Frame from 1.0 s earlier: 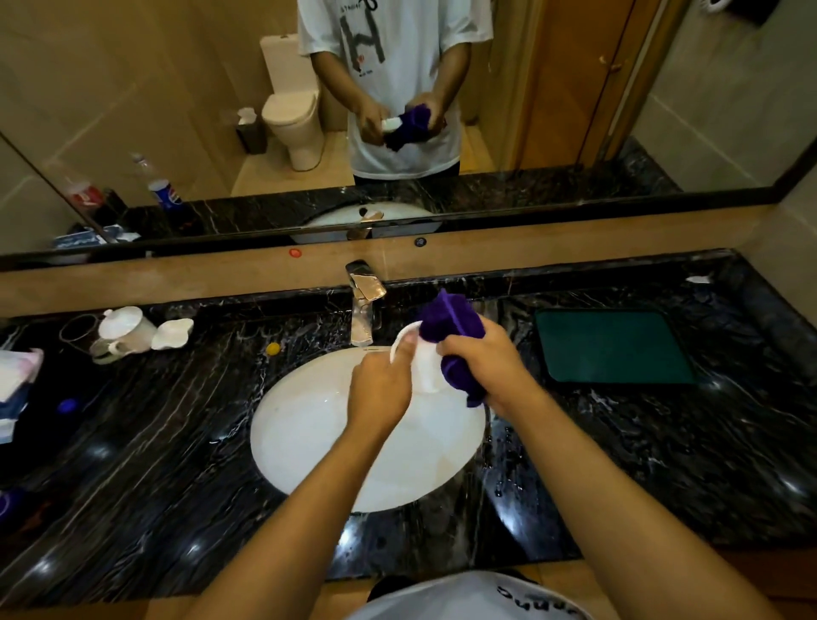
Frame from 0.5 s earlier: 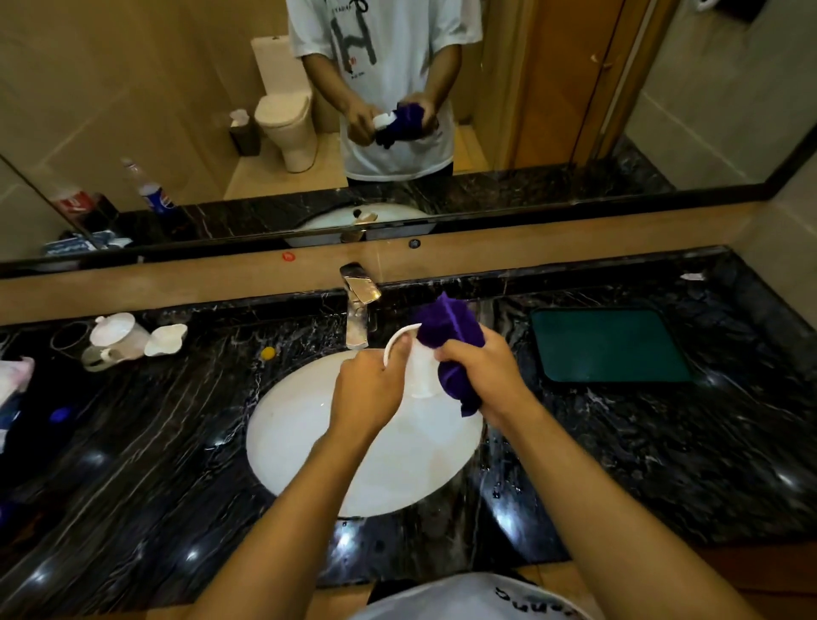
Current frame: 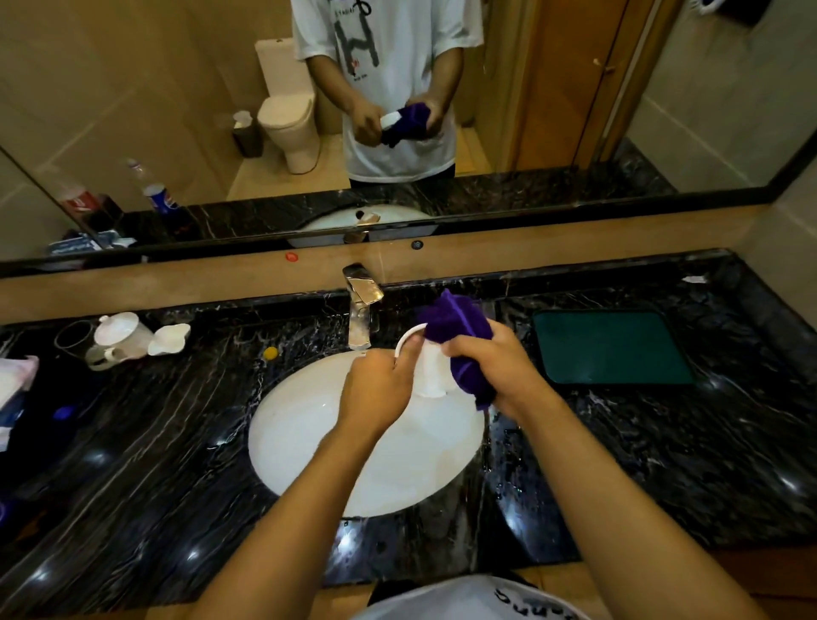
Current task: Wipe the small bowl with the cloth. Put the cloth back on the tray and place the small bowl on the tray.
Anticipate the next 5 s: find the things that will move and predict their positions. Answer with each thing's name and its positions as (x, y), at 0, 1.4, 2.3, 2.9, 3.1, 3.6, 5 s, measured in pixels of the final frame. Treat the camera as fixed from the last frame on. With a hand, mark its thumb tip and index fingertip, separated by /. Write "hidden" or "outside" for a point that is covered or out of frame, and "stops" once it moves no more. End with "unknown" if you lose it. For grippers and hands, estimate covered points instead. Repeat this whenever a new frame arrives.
small white bowl: (424, 362) (387, 348) (395, 399) (396, 410) (385, 425) (413, 395) (551, 352)
purple cloth: (460, 335) (433, 353) (413, 396) (398, 418) (384, 391) (484, 373) (649, 340)
left hand: (411, 331)/(405, 379) (383, 349)/(409, 359) (381, 346)/(408, 350) (396, 370)/(419, 387) (384, 380)/(407, 385) (412, 382)/(412, 374) (541, 357)/(545, 346)
right hand: (447, 349)/(447, 333) (411, 357)/(421, 338) (396, 375)/(392, 380) (398, 422)/(402, 411) (383, 402)/(380, 387) (499, 366)/(494, 340) (571, 354)/(562, 340)

